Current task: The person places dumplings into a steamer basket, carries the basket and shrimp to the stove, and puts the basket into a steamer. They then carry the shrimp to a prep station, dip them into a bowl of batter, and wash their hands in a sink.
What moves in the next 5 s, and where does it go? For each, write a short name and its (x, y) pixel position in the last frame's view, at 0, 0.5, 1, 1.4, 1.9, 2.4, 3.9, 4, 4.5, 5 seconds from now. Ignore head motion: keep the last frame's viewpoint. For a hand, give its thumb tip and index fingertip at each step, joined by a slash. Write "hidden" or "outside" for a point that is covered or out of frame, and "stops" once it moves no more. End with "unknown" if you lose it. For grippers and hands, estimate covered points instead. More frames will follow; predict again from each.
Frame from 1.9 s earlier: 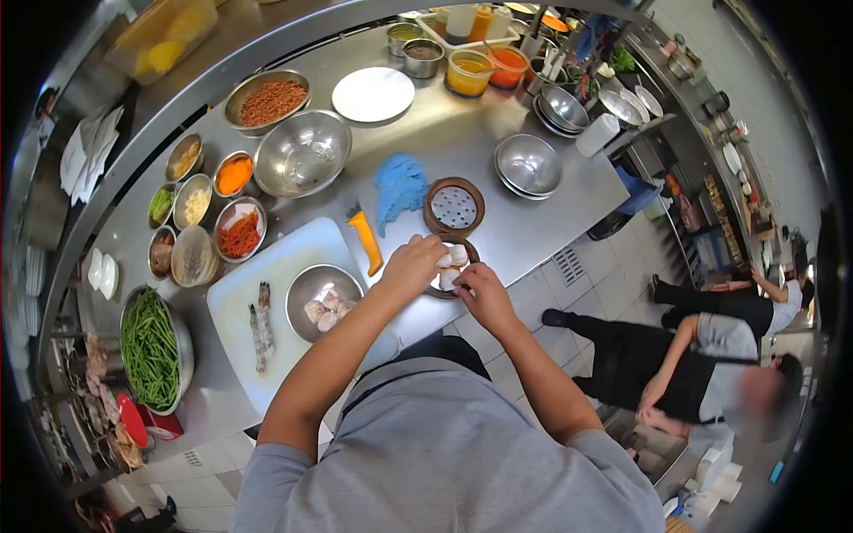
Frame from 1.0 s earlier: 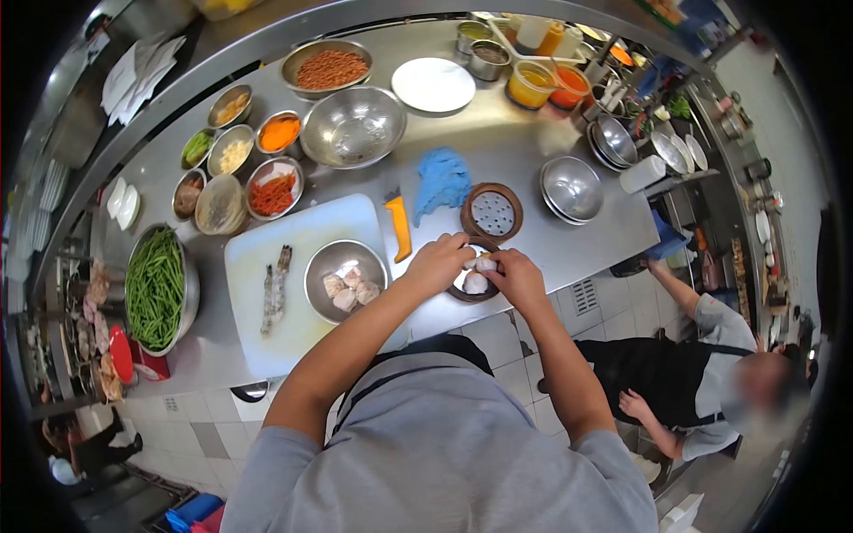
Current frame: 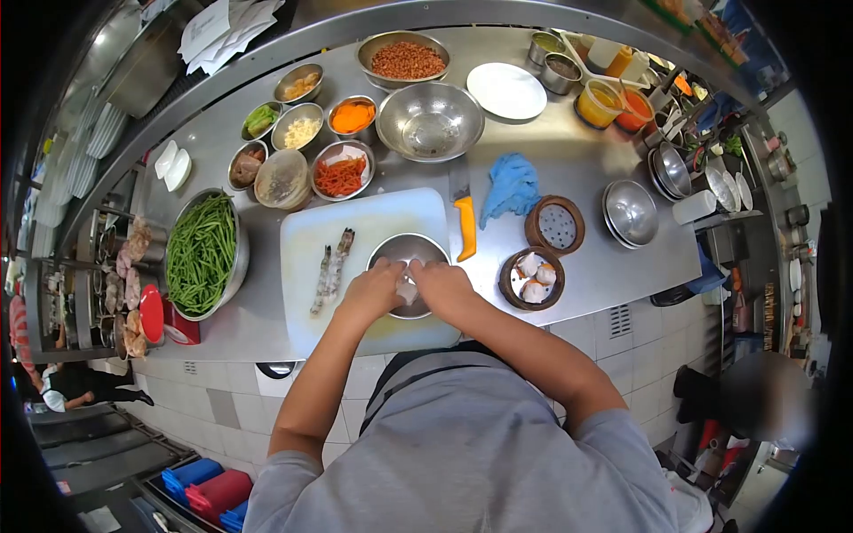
bamboo steamer basket: (532, 278) (532, 278) (532, 278) (532, 278) (532, 278) (532, 278) (540, 282) (543, 287) (571, 217) (568, 251)
bamboo steamer basket: (554, 225) (554, 225) (554, 225) (554, 225) (554, 225) (554, 225) (554, 225) (554, 225) (554, 225) (553, 271)
white dumplings: (534, 277) (534, 277) (534, 277) (534, 277) (534, 277) (534, 277) (534, 277) (538, 285) (569, 214) (567, 249)
pink siomai dumpling: (412, 280) (526, 260) (564, 220) (566, 214) (568, 214) (568, 214) (568, 214) (568, 214) hidden hidden
pink siomai dumpling: (403, 285) (393, 278) (551, 218) (552, 215) (550, 212) (550, 212) (550, 212) (550, 212) hidden hidden
pink siomai dumpling: hidden hidden hidden hidden (416, 292) (472, 253) (574, 235) (574, 235) hidden hidden
pink siomai dumpling: hidden hidden hidden hidden hidden (412, 283) (560, 228) (560, 228) hidden hidden
left hand: (400, 295)/(400, 266) (398, 289)/(392, 267) (559, 219)/(563, 205) (554, 212)/(568, 195) (395, 290)/(388, 281) (423, 298)/(412, 283) (535, 252)/(522, 257) (542, 253)/(524, 263) (551, 198)/(551, 185) (545, 237)/(539, 226)
right hand: (426, 287)/(421, 264) (542, 257)/(529, 241) (580, 222)/(576, 208) (584, 220)/(582, 205) (431, 280)/(411, 265) (474, 262)/(473, 237) (564, 273)/(562, 270) (566, 276)/(566, 273) (597, 211)/(595, 213) (601, 245)/(584, 249)

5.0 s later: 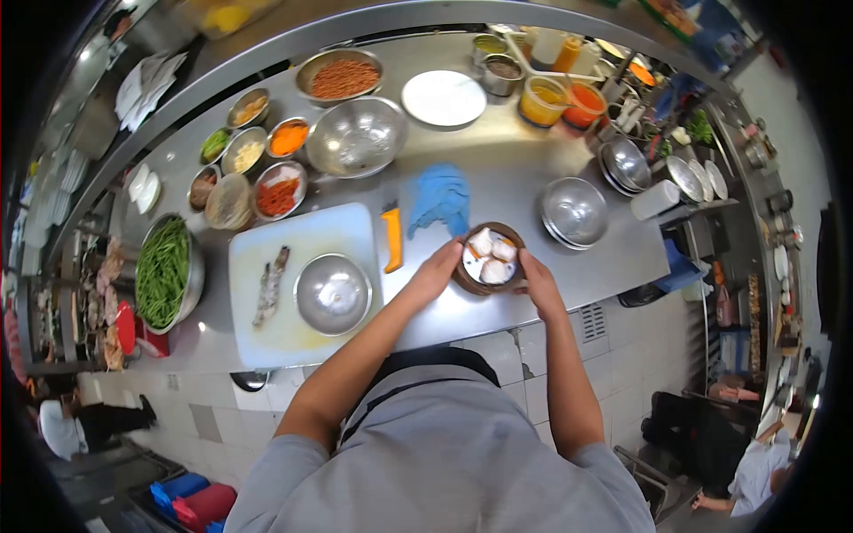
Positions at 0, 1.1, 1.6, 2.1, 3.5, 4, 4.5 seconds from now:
bamboo steamer basket: (489, 257) (487, 275) (505, 268) (584, 305) (581, 370) hidden hidden
bamboo steamer basket: (481, 278) (473, 299) (499, 292) (578, 315) hidden hidden hidden
small steel bowl: (333, 293) (587, 225) (581, 203) stops
blue cloth: (440, 200) (440, 200) (440, 200) (483, 223) (467, 216) stops
white dumplings: (492, 255) (487, 275) (502, 267) (584, 305) (581, 371) hidden hidden
left hand: (457, 244)/(459, 233) (415, 316)/(427, 306) (461, 234)/(478, 239) (560, 277)/(554, 277) (431, 266)/(432, 251) unknown
right hand: (526, 248)/(513, 253) (603, 261)/(599, 257) (547, 264)/(533, 258) (600, 306)/(586, 303) (605, 364)/(589, 348) unknown

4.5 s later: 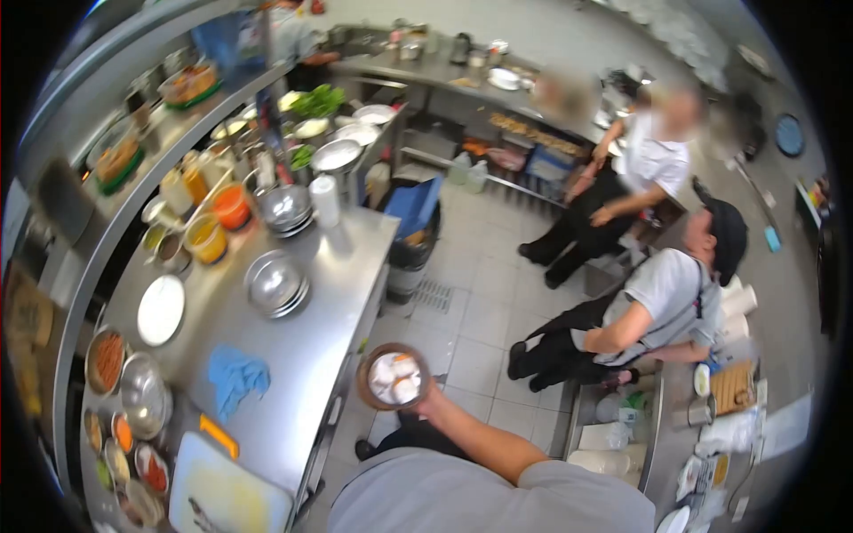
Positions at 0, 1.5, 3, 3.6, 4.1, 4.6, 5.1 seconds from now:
bamboo steamer basket: hidden (555, 213) (460, 64) (404, 55) (357, 50) (331, 48) (292, 59)
bamboo steamer basket: hidden (535, 224) (449, 79) (396, 72) (350, 67) (324, 65) (294, 68)
raw shrimp: (204, 517) (482, 142) (424, 64) (383, 66) (331, 66) (303, 54) (282, 49)
white dumplings: hidden (557, 214) (462, 63) (405, 54) (357, 49) (332, 47) (292, 58)

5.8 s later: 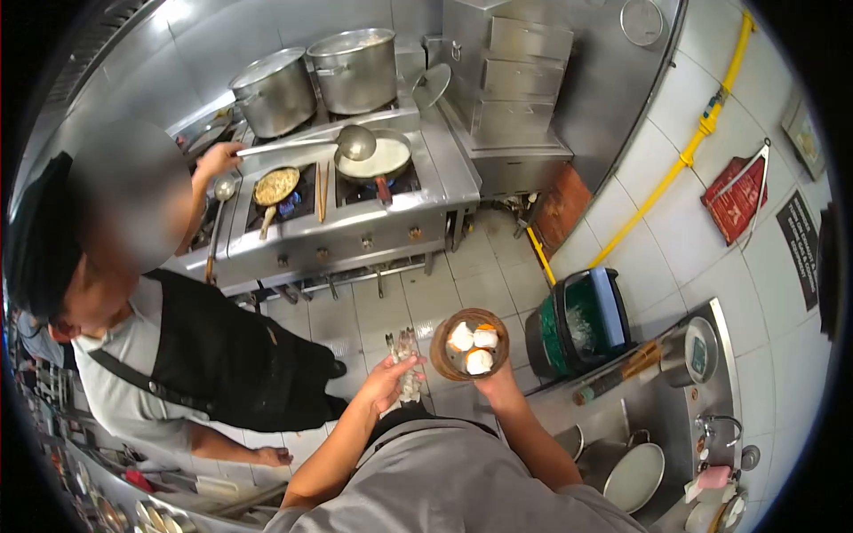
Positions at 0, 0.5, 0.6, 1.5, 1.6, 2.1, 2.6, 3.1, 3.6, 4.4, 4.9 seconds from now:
bamboo steamer basket: (472, 345) (468, 235) (468, 225) (455, 179) (441, 166) stops
bamboo steamer basket: (445, 350) (448, 242) (447, 232) (448, 198) (443, 183) stops
raw shrimp: (407, 366) (373, 290) (372, 281) (413, 225) (417, 222) (457, 202) (454, 173) (466, 169) (486, 163) (505, 191) (527, 242)
steel steamer drawer: (513, 123) (513, 123) (513, 123) (513, 123) (513, 123) (515, 121) (529, 135) (537, 162) stops
bamboo basket of steamed siomai: hidden hidden hidden hidden hidden hidden (535, 114) (535, 114) (554, 145) (582, 109) (647, 217)
white dumplings: (473, 345) (469, 228) (468, 218) (454, 168) (445, 152) stops
left hand: (413, 356)/(416, 353) (376, 277)/(379, 281) (375, 269)/(378, 274) (417, 218)/(419, 222) (422, 214)/(423, 218) (456, 194)/(456, 197) (453, 167)/(455, 170) (465, 161)/(465, 165) (485, 155)/(486, 159) (509, 186)/(509, 190) (539, 243)/(534, 246)
right hand: (494, 331)/(480, 324) (485, 218)/(476, 213) (482, 208)/(474, 203) (471, 172)/(463, 178) (468, 162)/(464, 168) (527, 103)/(520, 107) (552, 127)/(546, 129) (572, 153)/(568, 158) (562, 141)/(559, 141) (594, 117)/(593, 119) (650, 248)/(645, 259)

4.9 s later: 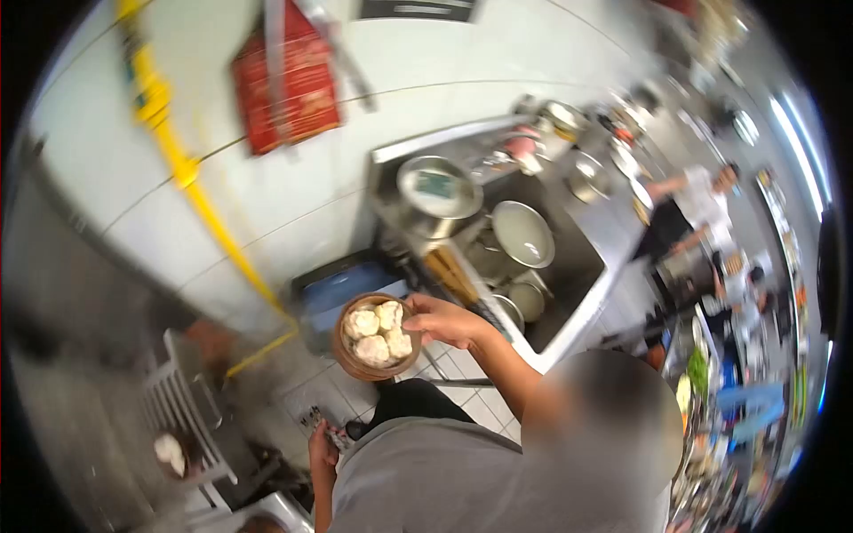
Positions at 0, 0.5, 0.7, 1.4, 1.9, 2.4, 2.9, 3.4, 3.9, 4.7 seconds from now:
raw shrimp: (328, 430) (356, 387) (361, 382) (340, 435) (326, 472) (333, 516) (322, 504) (331, 432) (353, 384) (333, 451)
bamboo basket of steamed siomai: (377, 336) (595, 282) (615, 255) hidden hidden hidden hidden hidden (637, 174) hidden
bamboo basket of steamed white dumplings: (175, 454) (175, 454) (175, 454) (175, 454) (175, 454) (177, 457) (162, 437) (384, 331) (599, 263) hidden
left hand: (322, 415)/(327, 420) (364, 378)/(365, 383) (364, 369)/(367, 374) (364, 389)/(370, 391) (325, 464)/(325, 463) (325, 510)/(327, 509) (315, 496)/(317, 495) (328, 423)/(329, 423) (355, 372)/(355, 377) (329, 443)/(329, 442)
right hand: (404, 317)/(399, 312) (602, 292)/(598, 293) (619, 262)/(614, 267) (576, 244)/(565, 253) (202, 443)/(185, 433) (159, 475)/(160, 482) (146, 429)/(145, 419) (417, 309)/(404, 295) (611, 266)/(608, 272) (321, 435)/(285, 434)

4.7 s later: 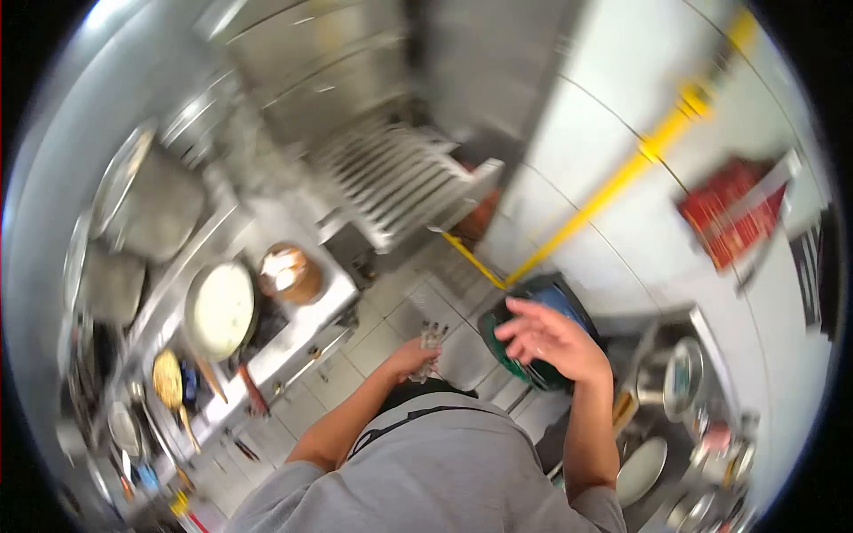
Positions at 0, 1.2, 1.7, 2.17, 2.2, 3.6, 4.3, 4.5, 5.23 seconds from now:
bamboo steamer basket: (287, 272) (323, 182) (312, 182) (312, 182) (312, 182) (312, 182) hidden hidden hidden
bamboo steamer basket: (305, 285) (305, 285) (305, 285) (295, 277) (294, 279) (329, 153) hidden hidden hidden
raw shrimp: (428, 352) (338, 349) (340, 368) (357, 403) (357, 404) (348, 380) (393, 445) (399, 468) outside
steel steamer drawer: (404, 184) (404, 184) (404, 184) (404, 184) (404, 184) (380, 178) (332, 141) hidden hidden
white dumplings: (281, 269) (315, 175) (309, 180) (309, 180) (309, 180) (309, 180) hidden hidden hidden
left hand: (438, 347)/(436, 347) (333, 338)/(333, 339) (335, 355)/(337, 357) (349, 391)/(351, 392) (350, 392)/(352, 393) (341, 368)/(345, 371) (378, 453)/(373, 444) (389, 477)/(379, 470) outside
right hand: (526, 345)/(510, 308) (354, 166)/(349, 169) (358, 162)/(346, 160) (281, 257)/(280, 260) (280, 257)/(280, 260) (407, 186)/(404, 197) (345, 136)/(337, 146) (315, 188)/(333, 203) outside

